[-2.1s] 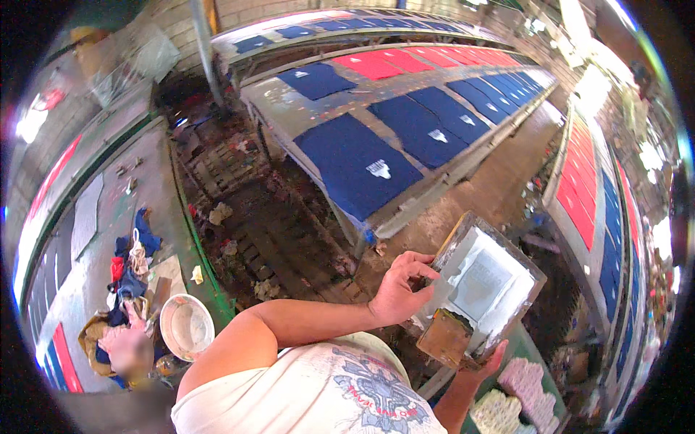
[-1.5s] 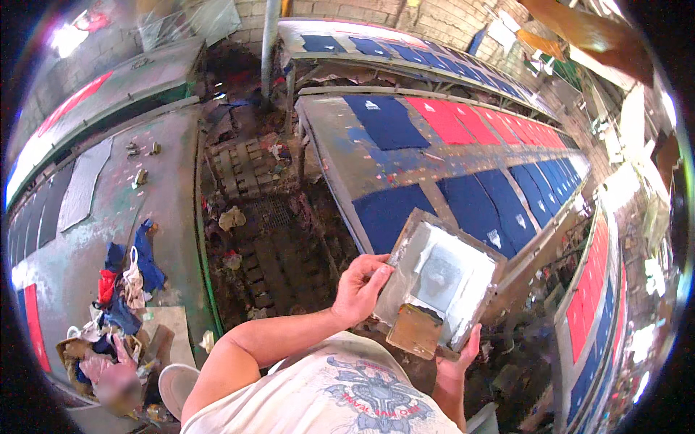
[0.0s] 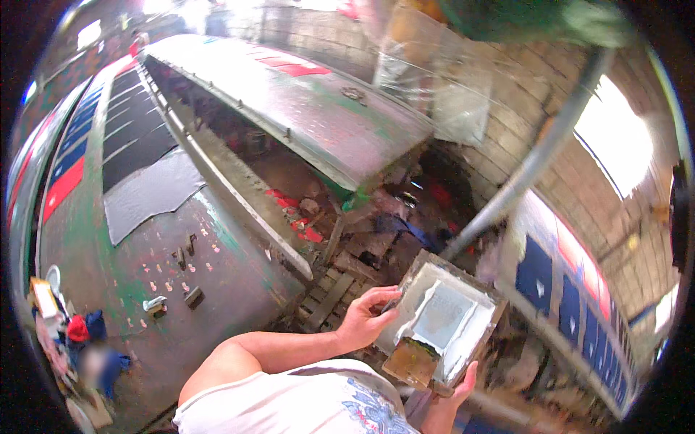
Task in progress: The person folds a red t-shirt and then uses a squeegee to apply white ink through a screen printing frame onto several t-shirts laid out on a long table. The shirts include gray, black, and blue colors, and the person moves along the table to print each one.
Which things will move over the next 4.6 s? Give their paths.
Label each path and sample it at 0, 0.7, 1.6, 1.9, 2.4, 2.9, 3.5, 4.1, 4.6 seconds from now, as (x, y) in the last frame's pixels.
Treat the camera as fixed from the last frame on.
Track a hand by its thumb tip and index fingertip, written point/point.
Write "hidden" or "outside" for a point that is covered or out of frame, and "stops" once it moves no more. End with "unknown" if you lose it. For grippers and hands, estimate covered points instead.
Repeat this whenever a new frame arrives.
wooden screen printing frame: (440, 322) (407, 184) (248, 177) (210, 210) (181, 206) (178, 204) (167, 184) stops
small wooden squeegee: (412, 362) (415, 219) (285, 184) (249, 201) (213, 193) (208, 189) (191, 171) (192, 174) (185, 159)
left hand: (397, 313)/(402, 295) (383, 192)/(380, 181) (252, 209)/(239, 209) (233, 244)/(219, 245) (218, 231)/(203, 241) (212, 223)/(197, 230) (188, 197)/(178, 198) (190, 202)/(180, 205) (187, 194)/(175, 201)
right hand: (479, 364)/(464, 348) (448, 196)/(430, 198) (272, 146)/(271, 157) (217, 170)/(217, 184) (190, 166)/(180, 180) (195, 171)/(179, 178) (182, 158)/(170, 164) (186, 158)/(170, 161) (192, 152)/(183, 155)

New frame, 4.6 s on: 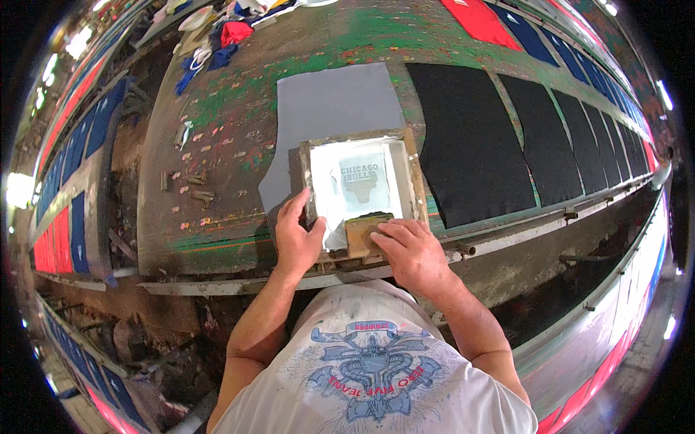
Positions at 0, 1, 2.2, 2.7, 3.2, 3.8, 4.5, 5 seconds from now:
wooden screen printing frame: (363, 195) (361, 196) (362, 196) (363, 197) (361, 197) (366, 196) (358, 161) (360, 163)
small wooden squeegee: (367, 235) (359, 185) (361, 207) (365, 241) (366, 246) (372, 250) (363, 234) (368, 231)
left hand: (319, 218)/(309, 192) (306, 220)/(313, 199) (311, 220)/(313, 200) (316, 219)/(312, 199) (313, 223)/(296, 197) (317, 226)/(293, 203) (292, 210)/(268, 183) (304, 209)/(295, 178)
right hand: (388, 254)/(374, 233) (382, 202)/(361, 181) (387, 216)/(361, 206) (375, 270)/(365, 240) (350, 138)/(350, 128) (345, 105)/(355, 126) (439, 211)/(429, 183) (439, 216)/(436, 192)

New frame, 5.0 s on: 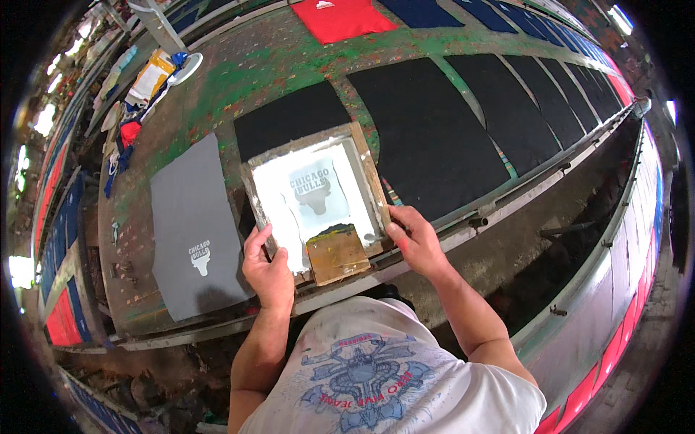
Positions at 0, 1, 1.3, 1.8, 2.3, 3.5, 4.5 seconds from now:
small wooden squeegee: (337, 254) (335, 252) (332, 250) (338, 251) (312, 178) (344, 247) (347, 249)
left hand: (282, 249)/(269, 226) (285, 248)/(270, 225) (283, 242)/(272, 218) (290, 237)/(282, 223) (284, 236)/(280, 224) (283, 241)/(270, 222) (276, 248)/(263, 237)
right hand: (389, 227)/(384, 209) (389, 231)/(388, 205) (353, 264)/(330, 247) (367, 256)/(339, 246) (334, 180)/(312, 172) (319, 190)/(310, 167) (384, 133)/(376, 123)

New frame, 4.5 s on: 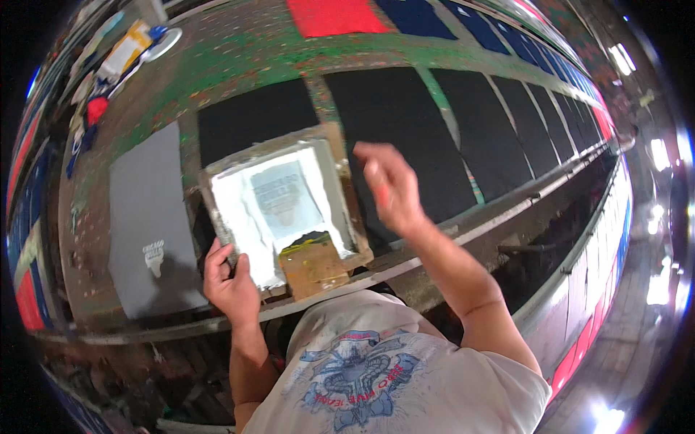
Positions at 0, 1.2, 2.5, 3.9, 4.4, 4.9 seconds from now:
wooden screen printing frame: (287, 210) (419, 174) (426, 178) (428, 178) (427, 179) (445, 145)
small wooden squeegee: (313, 266) (443, 212) (436, 180) (449, 211) (448, 215) (473, 189)
left hand: (242, 257)/(230, 246) (375, 207)/(370, 194) (395, 195)/(390, 180) (388, 206)/(383, 184) (394, 210)/(389, 195) (393, 187)/(382, 167)
right hand: (361, 159)/(353, 145) (469, 198)/(462, 185) (450, 192)/(436, 179) (421, 129)/(413, 118) (408, 97)/(404, 108) (501, 169)/(493, 151)

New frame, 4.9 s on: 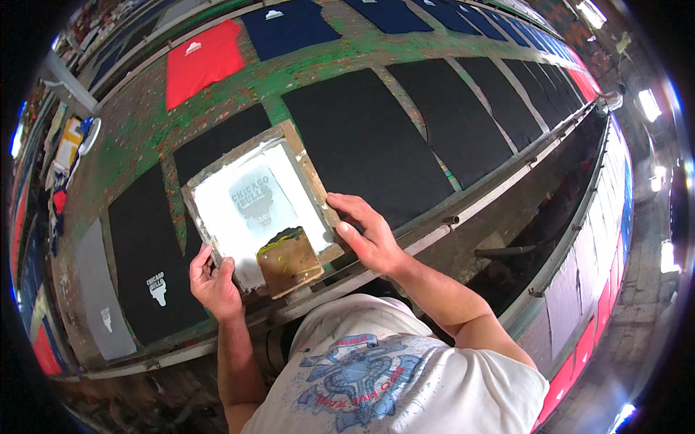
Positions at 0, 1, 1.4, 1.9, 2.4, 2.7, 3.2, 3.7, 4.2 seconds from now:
wooden screen printing frame: (262, 209) (391, 177) (393, 176) (399, 179) (394, 178) (387, 179) (386, 175) (391, 179) (390, 183)
small wooden squeegee: (289, 263) (411, 212) (415, 202) (414, 200) (383, 155) (401, 197) (413, 213) (409, 215) (412, 220)
left hand: (229, 261)/(211, 246) (352, 213)/(346, 200) (362, 206)/(352, 187) (367, 202)/(362, 184) (359, 201)/(354, 189) (354, 205)/(348, 191) (354, 205)/(345, 191) (360, 210)/(349, 191) (363, 218)/(354, 207)
right hand: (340, 223)/(332, 197) (442, 199)/(439, 172) (432, 208)/(416, 197) (436, 207)/(415, 195) (400, 161)/(382, 152) (416, 200)/(399, 198) (425, 214)/(411, 200) (365, 130)/(363, 129) (351, 121)/(359, 128)

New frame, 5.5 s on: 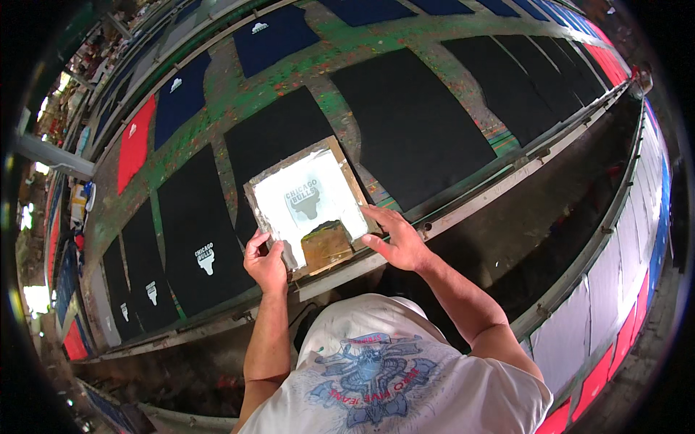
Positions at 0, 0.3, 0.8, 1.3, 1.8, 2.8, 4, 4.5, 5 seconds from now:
wooden screen printing frame: (311, 207) (313, 207) (316, 207) (320, 207) (318, 209) (320, 204) (326, 206) (307, 194) (406, 139)
small wooden squeegee: (326, 246) (326, 245) (327, 243) (329, 230) (312, 204) (328, 244) (346, 248) (330, 241) (430, 180)
left hand: (278, 242)/(267, 234) (278, 243)/(268, 235) (286, 240)/(274, 225) (287, 233)/(283, 221) (288, 235)/(284, 224) (286, 232)/(279, 225) (298, 246)/(285, 237) (276, 239)/(261, 231) (372, 182)/(364, 170)
right hand: (364, 240)/(364, 209) (366, 243)/(365, 211) (354, 260)/(344, 231) (351, 233)/(331, 229) (335, 207)/(310, 201) (348, 264)/(327, 246) (283, 149)/(302, 152) (365, 156)/(356, 149) (464, 146)/(456, 134)

